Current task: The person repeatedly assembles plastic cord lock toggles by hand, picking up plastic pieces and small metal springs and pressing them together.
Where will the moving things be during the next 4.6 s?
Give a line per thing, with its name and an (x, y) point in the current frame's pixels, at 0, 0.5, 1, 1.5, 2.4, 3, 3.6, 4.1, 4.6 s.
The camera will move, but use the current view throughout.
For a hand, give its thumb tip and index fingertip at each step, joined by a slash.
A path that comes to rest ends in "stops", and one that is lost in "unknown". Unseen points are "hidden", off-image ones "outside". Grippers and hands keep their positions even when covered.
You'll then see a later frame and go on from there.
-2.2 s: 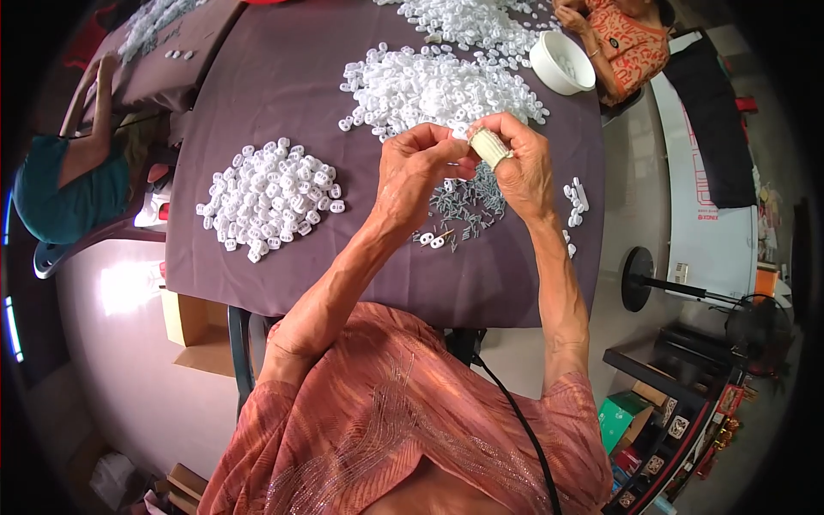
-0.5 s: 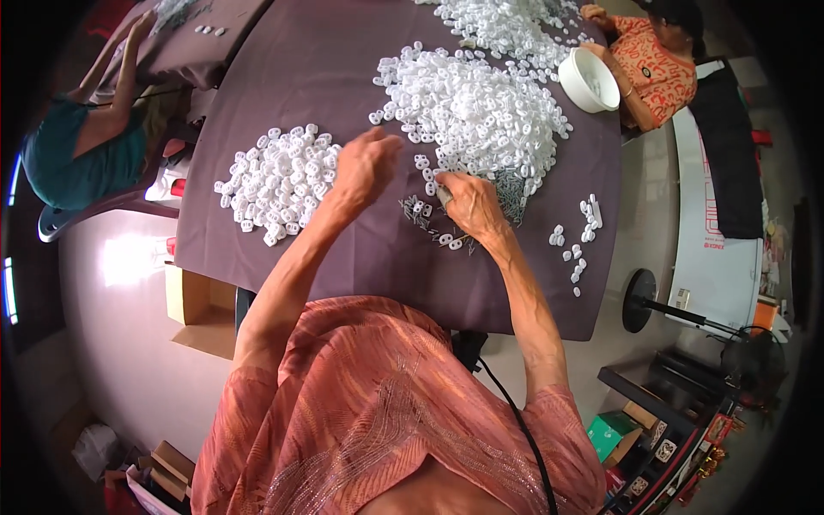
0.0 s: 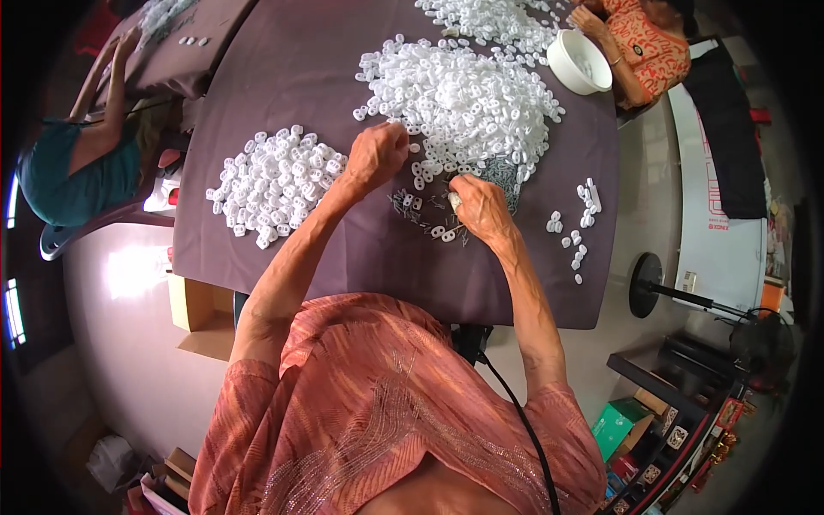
white plastic toggle plunger: hidden (414, 129) (458, 130) (493, 149) (488, 145) (479, 135) (481, 140) (482, 144) (474, 132)
left hand: (403, 146)/(401, 140) (414, 131)/(411, 132) (456, 134)/(458, 128) (490, 160)/(490, 155) (482, 141)/(484, 146) (479, 143)/(477, 124) (485, 150)/(484, 116) (485, 156)/(485, 119) (475, 142)/(474, 117)
right hand: (461, 195)/(457, 188) (450, 194)/(449, 191) (502, 162)/(492, 151) (506, 160)/(502, 133) (507, 153)/(495, 135) (513, 152)/(497, 136) (521, 151)/(503, 135) (518, 156)/(502, 138) (500, 142)/(489, 129)

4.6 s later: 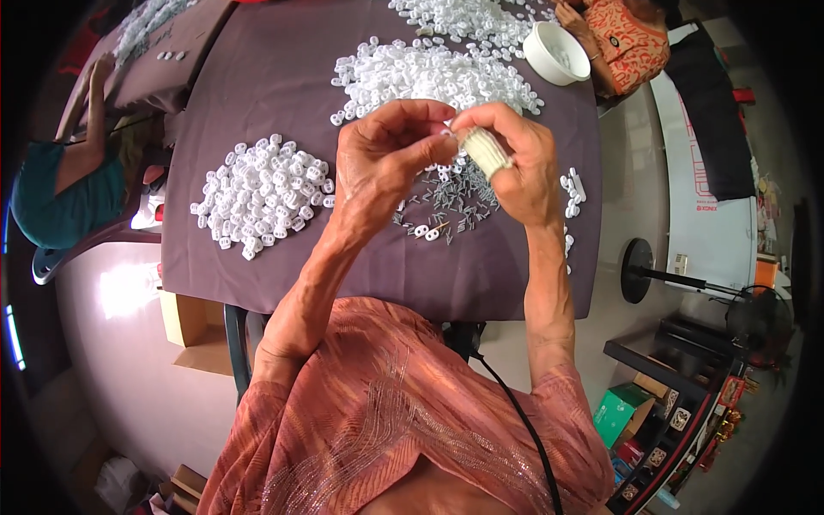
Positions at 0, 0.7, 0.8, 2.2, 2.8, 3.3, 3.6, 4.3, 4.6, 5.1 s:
white plastic toggle plunger: (448, 131) (397, 100) (392, 99) (448, 108) (443, 113) (445, 114) (454, 120) stops
left hand: (450, 142)/(447, 117) (391, 100)/(392, 91) (390, 102)/(390, 92) (446, 116)/(448, 104) (440, 116)/(440, 103) (444, 118)/(446, 107) (455, 123)/(459, 113) (460, 121)/(460, 118) (459, 121)/(459, 114) (455, 125)/(450, 109)
right hand: (476, 140)/(463, 128) (407, 185)/(408, 182) (404, 183)/(404, 181) (489, 125)/(481, 93) (474, 129)/(468, 104) (490, 121)/(481, 96) (499, 114)/(492, 90) (498, 118)/(487, 89) (505, 131)/(486, 92) (492, 132)/(476, 101)

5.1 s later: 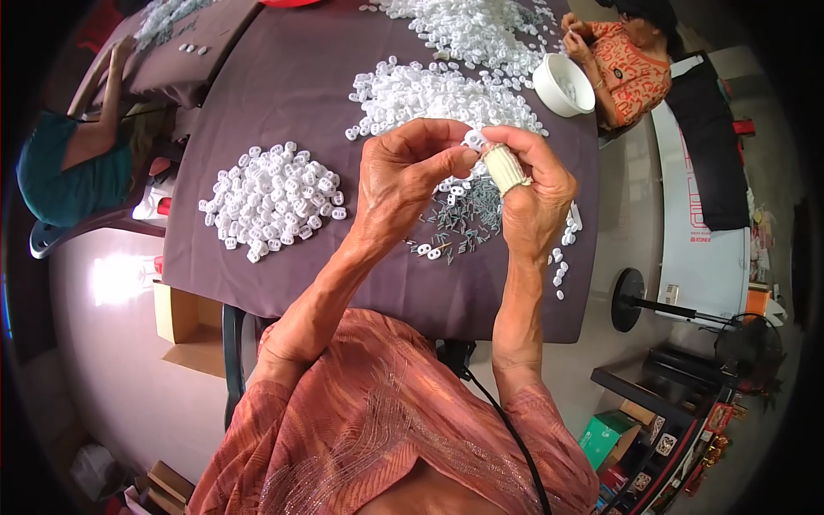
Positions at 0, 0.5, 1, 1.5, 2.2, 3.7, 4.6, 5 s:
left hand: (469, 151)/(465, 136) (456, 137)/(459, 143) (455, 133)/(459, 148) (458, 138)/(460, 146) (460, 141)/(464, 153) (447, 152)/(452, 163) (402, 199)/(398, 196) (425, 201)/(424, 210)
right hand: (502, 161)/(490, 131) (473, 163)/(475, 124) (470, 167)/(472, 135) (468, 164)/(471, 136) (468, 166)/(474, 139) (461, 173)/(466, 164) (433, 214)/(431, 210) (441, 207)/(440, 203)

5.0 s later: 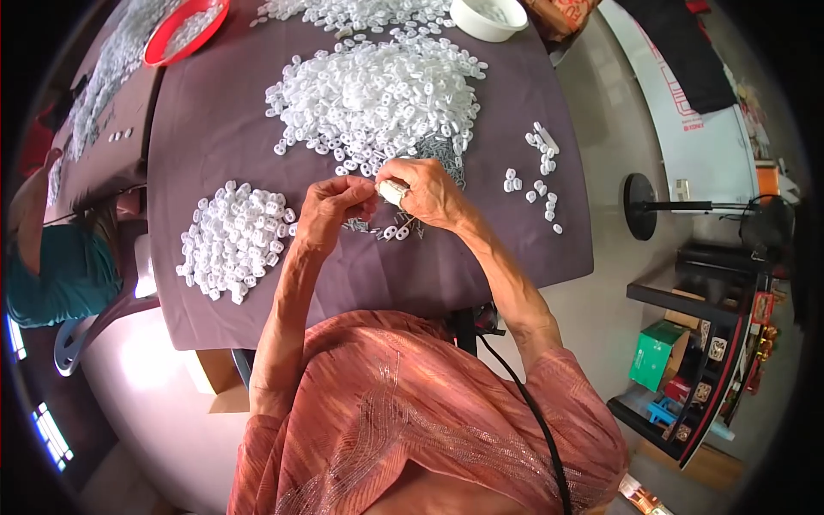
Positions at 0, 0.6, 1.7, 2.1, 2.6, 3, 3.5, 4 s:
white plastic toggle plunger: hidden hidden (353, 209) (355, 132) (352, 119) (361, 127) stops
small metal spring: hidden hidden hidden hidden (367, 118) (380, 122) (383, 130) (376, 130)
left hand: (368, 186)/(372, 193) (372, 192)/(374, 200) (353, 212)/(352, 200) (355, 140)/(354, 129) (353, 125)/(356, 121) (362, 135)/(361, 128) (368, 142)/(368, 137) (367, 140)/(367, 133)
right hand: (386, 185)/(384, 181) (402, 186)/(389, 173) (400, 171)/(388, 169) (402, 130)/(383, 127) (413, 106)/(388, 97) (413, 120)/(387, 107) (416, 131)/(389, 117) (414, 125)/(384, 113)

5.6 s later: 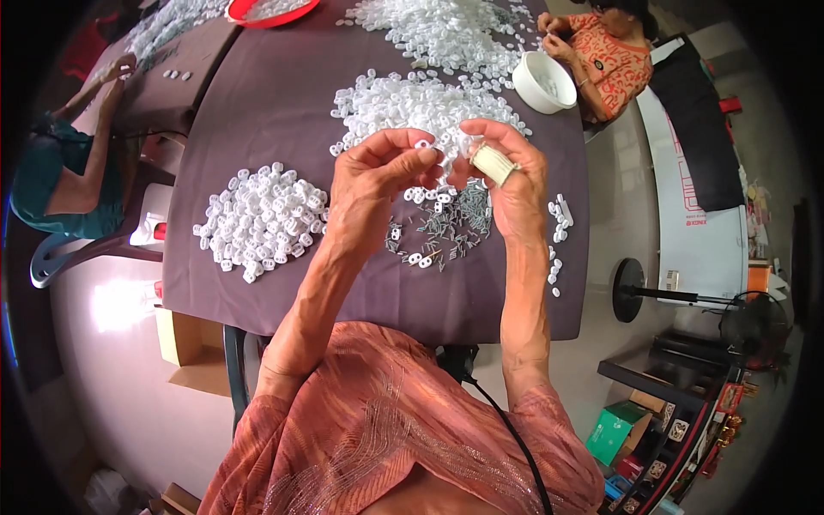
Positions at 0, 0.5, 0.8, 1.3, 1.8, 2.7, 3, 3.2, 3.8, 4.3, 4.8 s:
white plastic toggle plunger: (424, 145) (456, 145) (459, 144) (458, 142) (459, 142) (463, 145) (464, 145) (460, 139) (469, 145) (466, 144) (469, 150)
white plastic toggle housing: (461, 139) (490, 132) (490, 131) (486, 132) (481, 132) (474, 141) (473, 142) (469, 141) (477, 153) (471, 152) (474, 158)
left hand: (427, 149)/(430, 143) (459, 154)/(460, 151) (467, 148)/(471, 151) (466, 146)/(471, 150) (466, 148)/(468, 147) (468, 152)/(466, 143) (464, 151)/(466, 148) (454, 141)/(459, 147) (459, 138)/(466, 148) stops
right hand: (476, 151)/(464, 129) (501, 148)/(490, 119) (506, 144)/(494, 114) (503, 152)/(488, 114) (495, 148)/(484, 116) (492, 151)/(476, 126) (489, 155)/(473, 129) (475, 163)/(469, 127) (477, 173)/(475, 132) (472, 170)/(471, 134) (469, 171)/(472, 136)

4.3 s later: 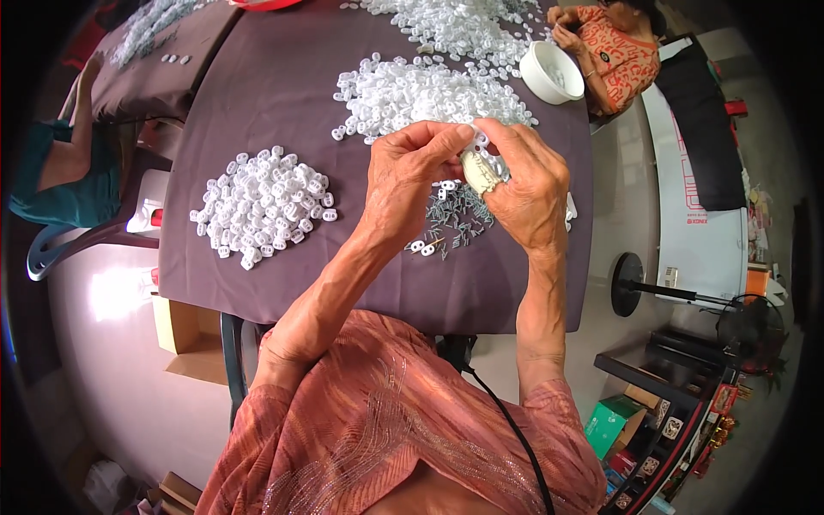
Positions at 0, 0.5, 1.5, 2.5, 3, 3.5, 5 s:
white plastic toggle plunger: (475, 133) (478, 139) hidden hidden hidden hidden (456, 152)
white plastic toggle housing: (480, 140) (483, 147) hidden hidden hidden hidden (462, 157)
left hand: (465, 129)/(470, 137) (467, 130)/(474, 141) (458, 133)/(465, 143) (458, 146)/(463, 156) (454, 148)/(459, 157) (457, 148)/(460, 157) (449, 142)/(455, 150)
right hand: (480, 159)/(481, 122) (477, 160)/(482, 124) (469, 157)/(476, 133) (472, 166)/(474, 150) (466, 168)/(469, 151) (468, 167)/(470, 155) (480, 160)/(474, 150)

